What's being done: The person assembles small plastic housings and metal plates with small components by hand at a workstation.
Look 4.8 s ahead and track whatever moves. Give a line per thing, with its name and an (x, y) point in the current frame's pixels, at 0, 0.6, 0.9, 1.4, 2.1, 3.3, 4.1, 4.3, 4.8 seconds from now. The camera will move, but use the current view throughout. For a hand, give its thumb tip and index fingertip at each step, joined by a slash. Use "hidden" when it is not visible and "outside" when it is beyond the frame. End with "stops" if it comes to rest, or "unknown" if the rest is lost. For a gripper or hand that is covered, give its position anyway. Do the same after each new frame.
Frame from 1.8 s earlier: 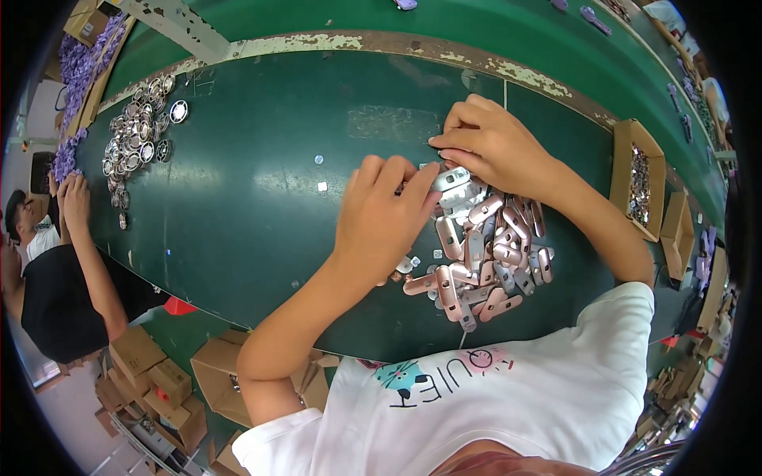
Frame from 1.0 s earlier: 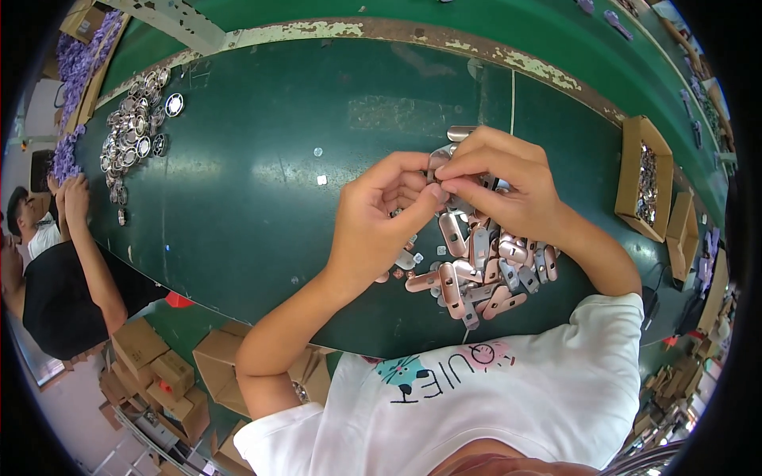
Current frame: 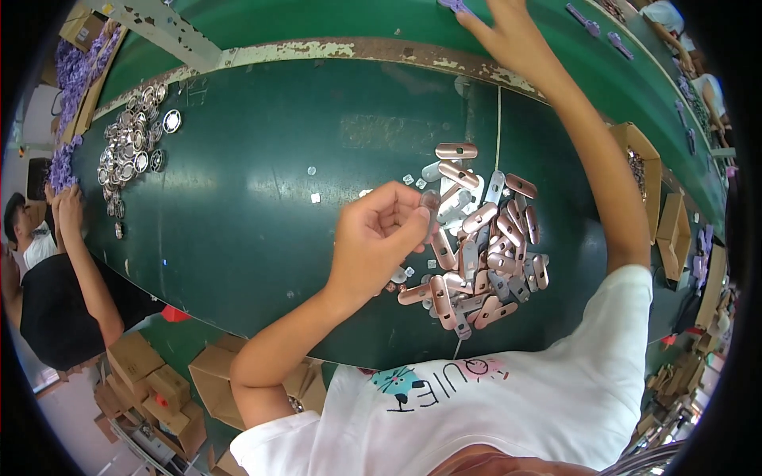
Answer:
rose-gold oblong metal plate: (429, 214) (432, 202) hidden hidden hidden hidden (443, 179) (401, 163) (399, 163)
purple plastic fan housing: (456, 6) (454, 143) (443, 178) (442, 177) (436, 166) (462, 155) (443, 216) (388, 191) (423, 200)
left hand: (426, 208)/(429, 210) (416, 196)/(433, 193) (424, 203)/(442, 201) (429, 203)/(442, 198) (429, 202)/(429, 190) (430, 214)/(423, 203) (429, 200)/(450, 203) (402, 178)/(415, 182) (431, 214)/(425, 211)
right hand: (467, 13)/outside (431, 128)/(445, 88) (422, 176)/(441, 135) (422, 173)/(442, 130) (437, 170)/(428, 134) (440, 161)/(438, 142) (444, 237)/(446, 245) (445, 227)/(421, 223) (448, 191)/(426, 163)

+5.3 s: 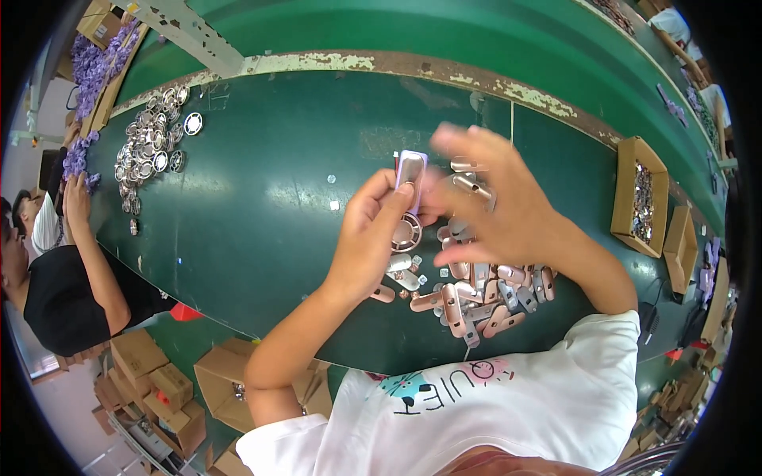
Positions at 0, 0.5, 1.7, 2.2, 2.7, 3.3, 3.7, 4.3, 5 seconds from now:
purple plastic fan housing: (407, 201) (490, 28) (684, 105) stops
rose-gold oblong metal plate: hidden hidden (450, 212) (439, 194) (398, 168) (429, 183) (437, 212) (437, 225) (438, 239)
left hand: (410, 187)/(426, 186) (434, 216)/(446, 204) (427, 229)/(428, 214) (430, 210)/(433, 187) (392, 182)/(387, 160) (425, 195)/(428, 182) (433, 206)/(433, 200) (444, 239)/(439, 232) (436, 242)/(437, 236)
right hand: (441, 230)/(423, 177) (481, 23)/(480, 33) (476, 228)/(475, 207) (461, 194)/(454, 182) (438, 196)/(431, 187) (441, 194)/(445, 187) (441, 208)/(437, 189) (438, 137)/(434, 123) (469, 88)/(462, 88)

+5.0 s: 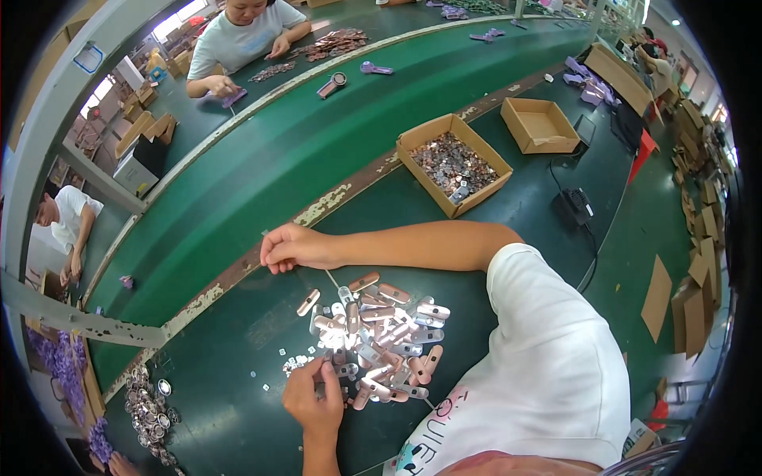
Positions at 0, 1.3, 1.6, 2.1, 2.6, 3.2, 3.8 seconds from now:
purple plastic fan housing: (126, 282) (126, 282) (126, 282) (126, 282) (126, 282) (126, 282) (165, 237)
right hand: (268, 259)/(266, 263) outside (409, 471)/outside (411, 471)/outside (432, 469)/outside (260, 227)/(250, 206) (182, 248)/(167, 228)

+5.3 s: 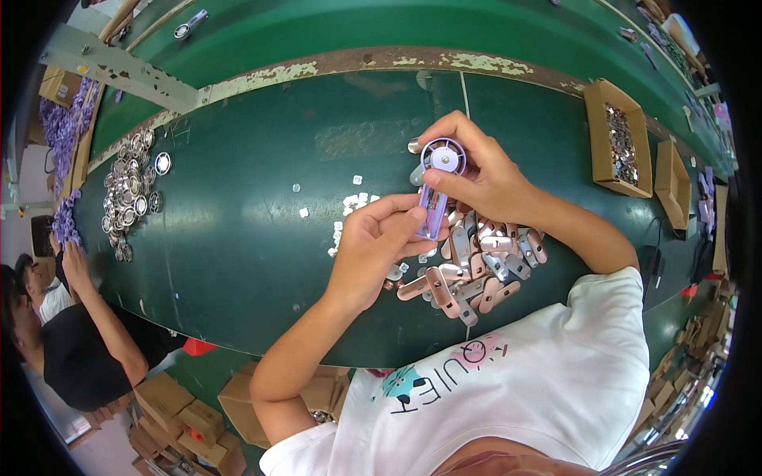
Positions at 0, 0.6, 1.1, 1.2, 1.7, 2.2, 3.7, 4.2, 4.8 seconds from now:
purple plastic fan housing: (438, 183) (521, 197) (514, 192) (495, 193) (508, 200) (558, 248) (597, 416) (618, 330) (563, 296)
left hand: (416, 206)/(430, 198) (401, 210)/(413, 204) (398, 208)/(399, 200) (383, 209)/(387, 200) (389, 213)/(390, 206) (402, 244)/(381, 246) (466, 341)/(445, 323) (449, 240)/(447, 225) (445, 249)/(441, 257)
right hand: (425, 179)/(428, 146) (419, 184)/(420, 153) (424, 197)/(413, 177) (409, 199)/(399, 179) (411, 200)/(406, 188) (438, 214)/(435, 191) (524, 332)/(530, 295) (530, 263)/(555, 262) (466, 252)/(450, 225)

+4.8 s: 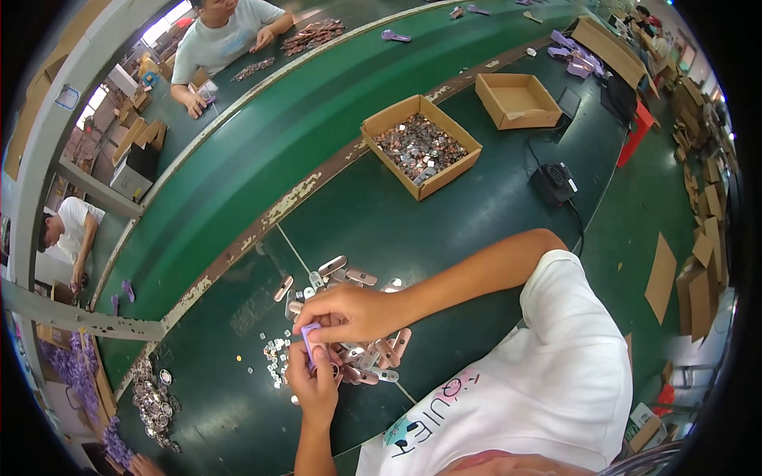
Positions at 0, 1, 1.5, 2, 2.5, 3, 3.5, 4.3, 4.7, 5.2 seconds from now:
purple plastic fan housing: (312, 343) (320, 345) (309, 356) (293, 355) (276, 342) (243, 261) (266, 119) stops
rose-gold oblong metal plate: hidden hidden hidden hidden hidden hidden hidden (267, 345) (256, 341) (245, 343)
left hand: (316, 345)/(322, 350) (310, 341)/(320, 349) (312, 349)/(306, 343) (313, 344)/(269, 323) (304, 339)/(264, 313) (281, 339)/(235, 327) (310, 344)/(293, 329) (271, 347)/(268, 348) (259, 344)/(260, 340) (245, 344)/(246, 342)
right hand: (315, 341)/(302, 331) (308, 332)/(308, 328) (302, 325)/(284, 312) (334, 335)/(314, 324) (332, 335)/(324, 326) (262, 249)/(267, 251) (237, 274)/(232, 263) (289, 340)/(282, 329) (289, 347)/(287, 335) (288, 332)/(285, 324)

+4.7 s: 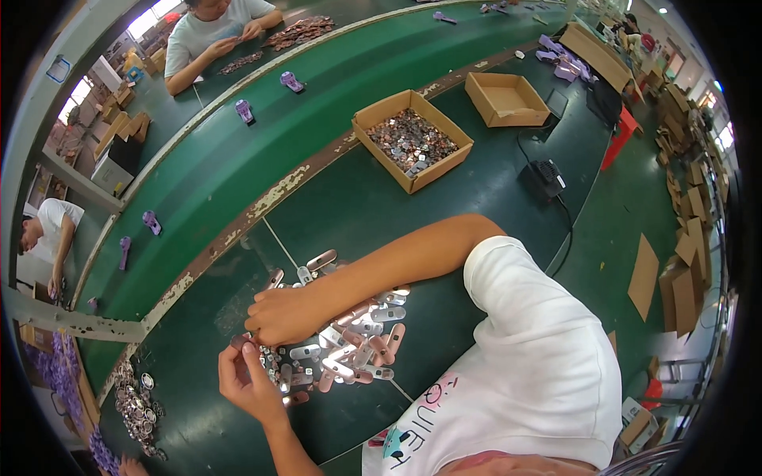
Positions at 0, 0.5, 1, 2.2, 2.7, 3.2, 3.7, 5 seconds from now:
rose-gold oblong metal plate: (243, 342) (232, 344) (229, 342) (228, 337) (242, 327) (248, 321) (252, 326) hidden
purple plastic fan housing: (151, 223) (151, 223) (151, 223) (151, 223) (151, 223) (151, 223) (151, 223) (236, 339)
left hand: (246, 345)/(247, 340) (231, 345)/(232, 343) (230, 344)/(229, 339) (227, 341)/(226, 333) (246, 335)/(244, 326) (255, 334)/(250, 320) (258, 329)/(258, 321) (274, 331)/(296, 321)
right hand: (277, 347)/(274, 335) (275, 332)/(271, 324) (283, 334)/(280, 327) (259, 327)/(253, 321) (257, 325)/(247, 321) (260, 320)/(249, 318) (261, 321)/(254, 316) (258, 326)/(248, 294)

